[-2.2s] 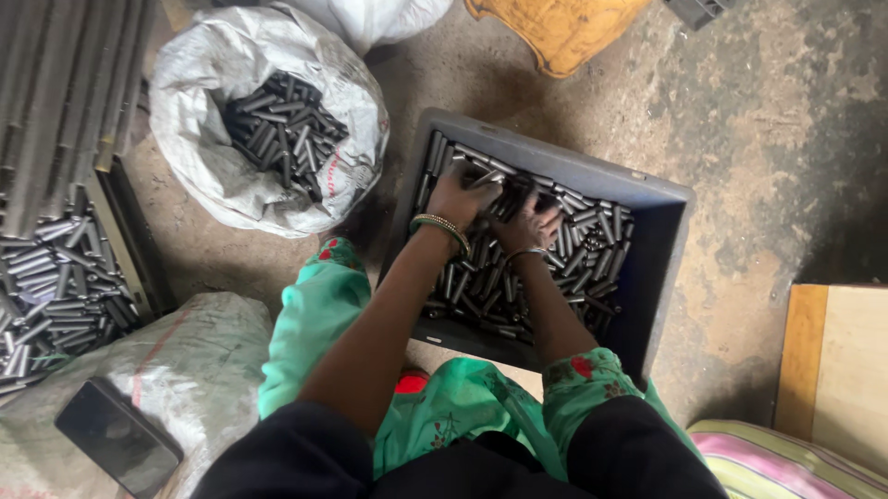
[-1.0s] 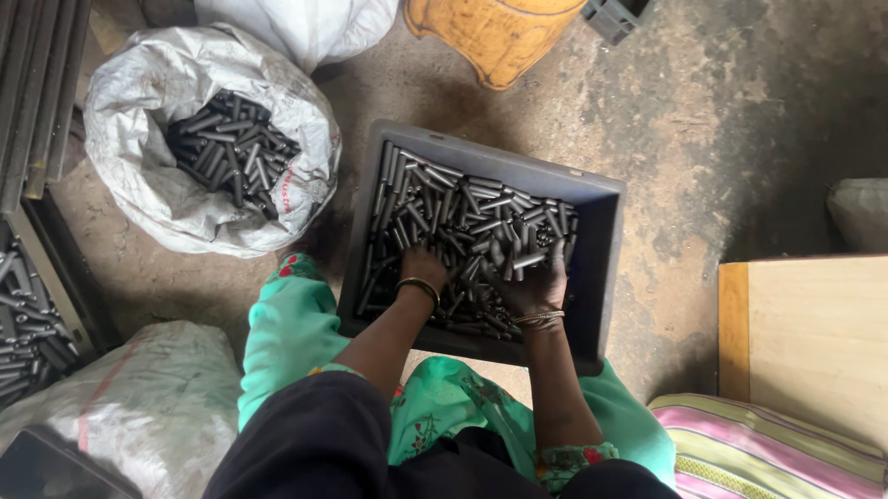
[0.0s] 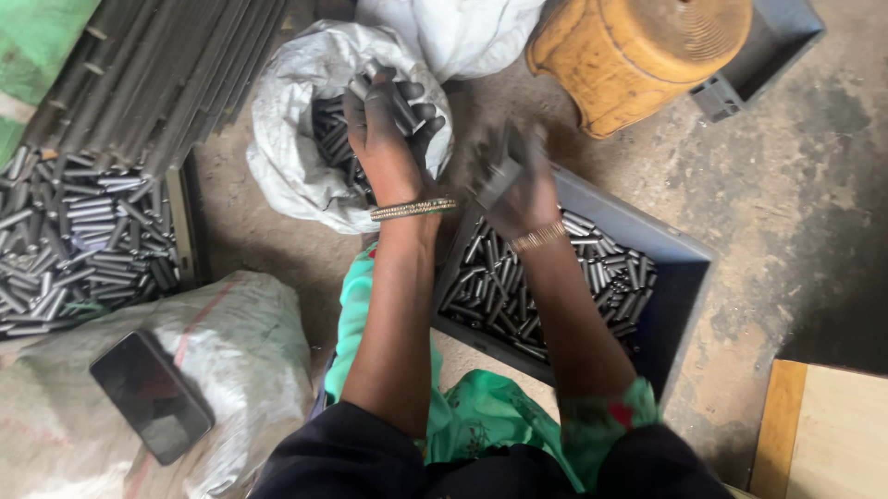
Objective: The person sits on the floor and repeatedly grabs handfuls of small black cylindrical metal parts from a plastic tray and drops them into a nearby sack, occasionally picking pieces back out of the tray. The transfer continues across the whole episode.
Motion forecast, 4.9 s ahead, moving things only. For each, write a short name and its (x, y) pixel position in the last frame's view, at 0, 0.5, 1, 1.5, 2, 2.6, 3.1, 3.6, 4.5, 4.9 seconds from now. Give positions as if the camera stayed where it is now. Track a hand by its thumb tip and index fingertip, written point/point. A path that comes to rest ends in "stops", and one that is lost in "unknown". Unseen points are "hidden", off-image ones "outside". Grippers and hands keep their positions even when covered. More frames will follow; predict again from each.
handful of black metal cylinders: (388, 100) (413, 127) (464, 144) (465, 146) (455, 120) (424, 87) hidden hidden hidden hidden
handful of black metal cylinders: hidden hidden hidden (550, 302) (599, 293) hidden hidden hidden hidden hidden
handful of black metal cylinders: hidden hidden hidden hidden hidden hidden hidden hidden (539, 160) (407, 85)
handful of black metal cylinders: hidden hidden hidden hidden hidden hidden hidden hidden (593, 289) (503, 155)
left hand: (380, 85)/(386, 74) (412, 104)/(415, 99) (469, 118)/(469, 121) (475, 127)/(471, 121) (463, 116)/(462, 99) (434, 98)/(428, 70) (514, 285)/(507, 268) (482, 299)/(479, 286) (561, 154)/(545, 154) (423, 81)/(400, 61)
right hand: (540, 126)/(491, 122) (594, 283)/(628, 279) (503, 306)/(528, 286) (541, 293)/(556, 278) (653, 281)/(590, 259) (517, 154)/(507, 138) (505, 309)/(546, 273) (495, 324)/(532, 292) (660, 293)/(606, 257) (562, 110)/(502, 109)

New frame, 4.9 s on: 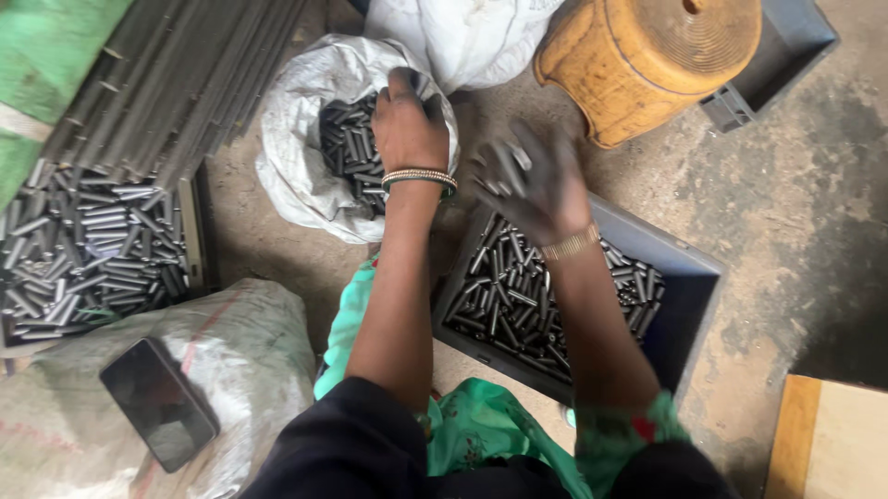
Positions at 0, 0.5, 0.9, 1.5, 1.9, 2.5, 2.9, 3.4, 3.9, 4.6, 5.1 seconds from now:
handful of black metal cylinders: hidden hidden hidden hidden (595, 322) (613, 278) hidden hidden hidden hidden hidden
handful of black metal cylinders: hidden hidden hidden hidden hidden (518, 170) (369, 79) (413, 118) (449, 128) (443, 115) (382, 88)
handful of black metal cylinders: hidden hidden hidden hidden hidden hidden hidden hidden hidden (580, 307) (496, 165)
left hand: (429, 96)/(407, 77) (541, 213)/(542, 199) (482, 317)/(479, 305) (480, 314)/(479, 304) (478, 323)/(475, 312) (535, 174)/(512, 163) (353, 51)/(374, 54) (406, 85)/(402, 73) (455, 101)/(453, 99) (447, 95)/(448, 88) (413, 59)/(356, 54)
right hand: (567, 125)/(508, 123) (538, 302)/(565, 288) (498, 341)/(518, 317) (515, 321)/(537, 311) (627, 312)/(609, 294) (682, 261)/(613, 241) (498, 79)/(473, 100) (555, 286)/(595, 282) (503, 287)/(550, 271) (599, 298)/(590, 282) (560, 104)/(536, 88)

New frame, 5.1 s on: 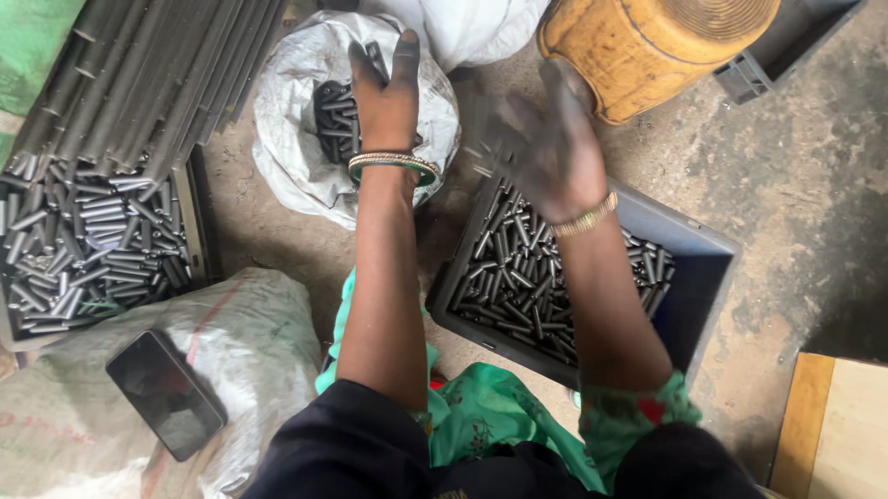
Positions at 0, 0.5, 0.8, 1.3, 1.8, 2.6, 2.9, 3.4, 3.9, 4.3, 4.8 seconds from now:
handful of black metal cylinders: hidden hidden hidden hidden hidden (615, 290) (639, 290) (501, 129) hidden hidden hidden
left hand: (410, 34)/(350, 30) (543, 146)/(487, 91) (503, 218)/(493, 174) (480, 280)/(482, 211) (486, 304)/(502, 274) (548, 212)/(543, 225) (555, 204)/(558, 209) (427, 68)/(383, 63) (533, 169)/(542, 181) (507, 271)/(496, 272) (505, 273)/(497, 281)
right hand: (566, 79)/(541, 62) (581, 241)/(601, 234) (495, 193)/(500, 161) (485, 228)/(491, 206) (512, 307)/(537, 284) (676, 285)/(630, 264) (710, 284)/(656, 264) (516, 111)/(507, 98) (607, 202)/(614, 173) (507, 299)/(539, 276) (549, 277)/(539, 280)

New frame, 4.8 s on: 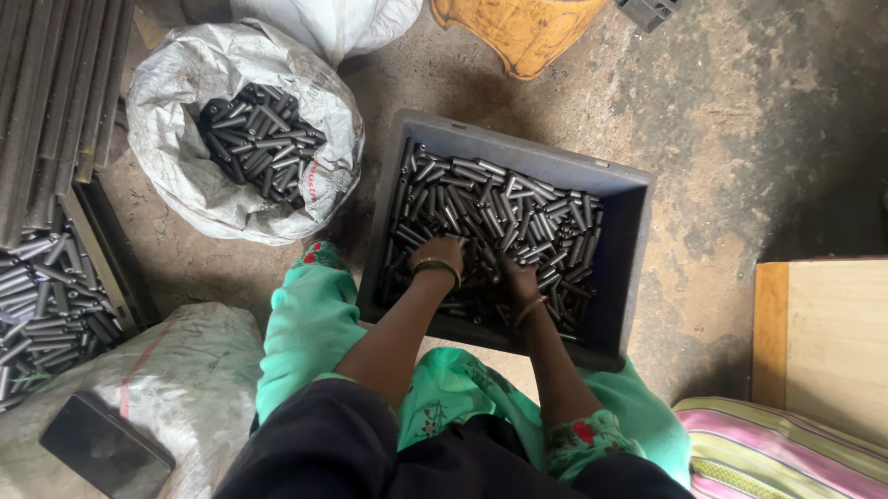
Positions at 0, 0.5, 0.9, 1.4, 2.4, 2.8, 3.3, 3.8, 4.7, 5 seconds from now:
left hand: (452, 253)/(447, 262) (376, 100)/(361, 109) (282, 56)/(272, 56) (457, 245)/(452, 246) (441, 291)/(438, 290) (421, 139)/(405, 152) (266, 67)/(246, 62) (466, 220)/(465, 215) (417, 253)/(412, 253) (422, 250)/(420, 253)
right hand: (494, 247)/(489, 252) (554, 174)/(491, 172) (419, 86)/(405, 75) (470, 222)/(528, 193) (543, 224)/(521, 218) (579, 200)/(520, 186) (400, 39)/(382, 51) (489, 240)/(525, 226) (434, 272)/(452, 243) (441, 282)/(449, 251)

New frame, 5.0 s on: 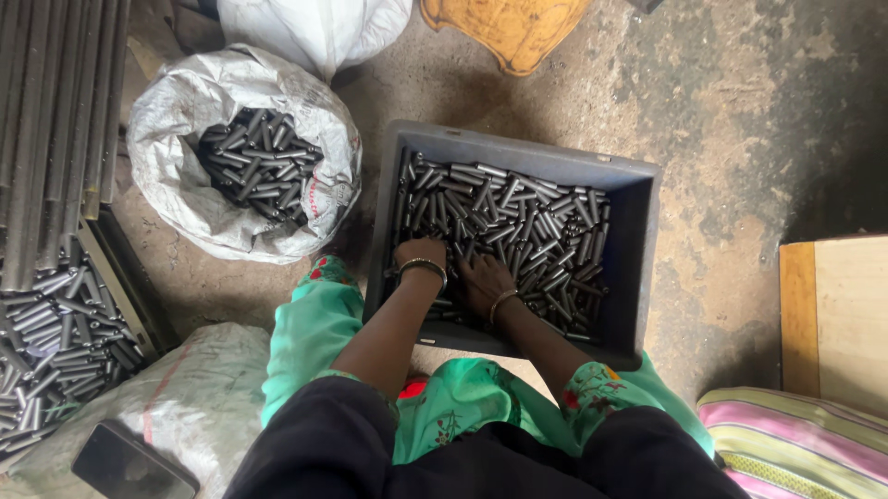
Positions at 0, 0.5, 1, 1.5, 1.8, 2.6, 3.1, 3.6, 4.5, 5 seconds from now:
handful of black metal cylinders: hidden (478, 220) (357, 106) hidden hidden hidden hidden hidden hidden hidden
handful of black metal cylinders: hidden (531, 252) (449, 184) hidden hidden hidden hidden hidden hidden hidden
handful of black metal cylinders: hidden hidden hidden hidden hidden hidden (553, 274) (552, 244) hidden hidden
left hand: (430, 256)/(429, 259) (483, 211)/(463, 215) (371, 106)/(348, 118) (391, 90)/(329, 53) (489, 242)/(468, 200) (454, 276)/(470, 255) (456, 285)/(475, 254) (463, 265)/(459, 262) (323, 104)/(249, 74) (492, 269)/(471, 221)
right hand: (451, 288)/(457, 256) (537, 214)/(518, 223) (461, 138)/(442, 147) (536, 190)/(538, 186) (490, 257)/(543, 228) (485, 276)/(516, 246) (560, 243)/(555, 242) (578, 233)/(558, 229) (389, 118)/(393, 92) (509, 272)/(564, 240)

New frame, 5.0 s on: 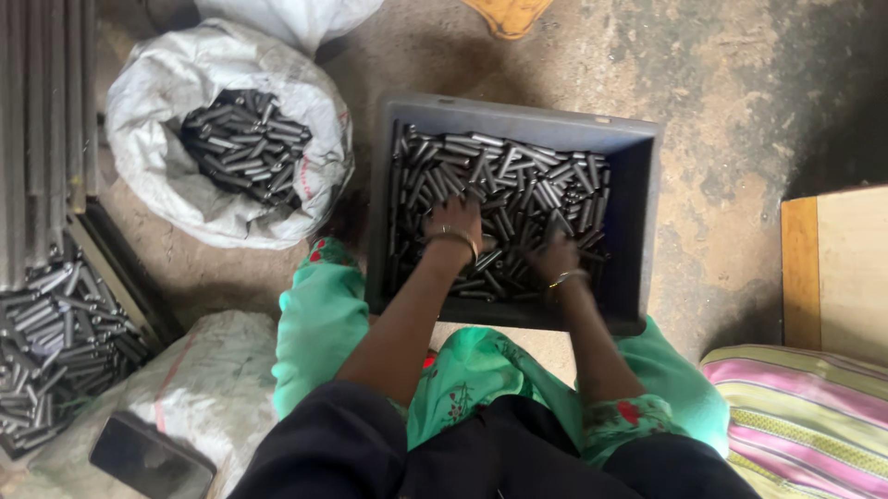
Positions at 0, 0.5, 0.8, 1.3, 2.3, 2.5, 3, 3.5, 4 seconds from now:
handful of black metal cylinders: hidden hidden hidden hidden (434, 195) (442, 191) (438, 156) (355, 100) (268, 109)
handful of black metal cylinders: hidden hidden hidden hidden (535, 198) (537, 200) (577, 223) (538, 177) hidden
left hand: (490, 242)/(467, 196) (466, 288)/(459, 250) (450, 276)/(455, 259) (437, 281)/(450, 256) (443, 151)/(442, 150) (452, 144)/(452, 145) (434, 106)/(448, 99) (347, 69)/(343, 43) (256, 91)/(201, 47)
right hand: (508, 245)/(562, 210) (461, 227)/(528, 189) (473, 245)/(515, 193) (487, 246)/(518, 198) (499, 236)/(526, 203) (518, 219)/(543, 187) (582, 207)/(580, 194) (562, 158)/(544, 145) (391, 95)/(387, 69)

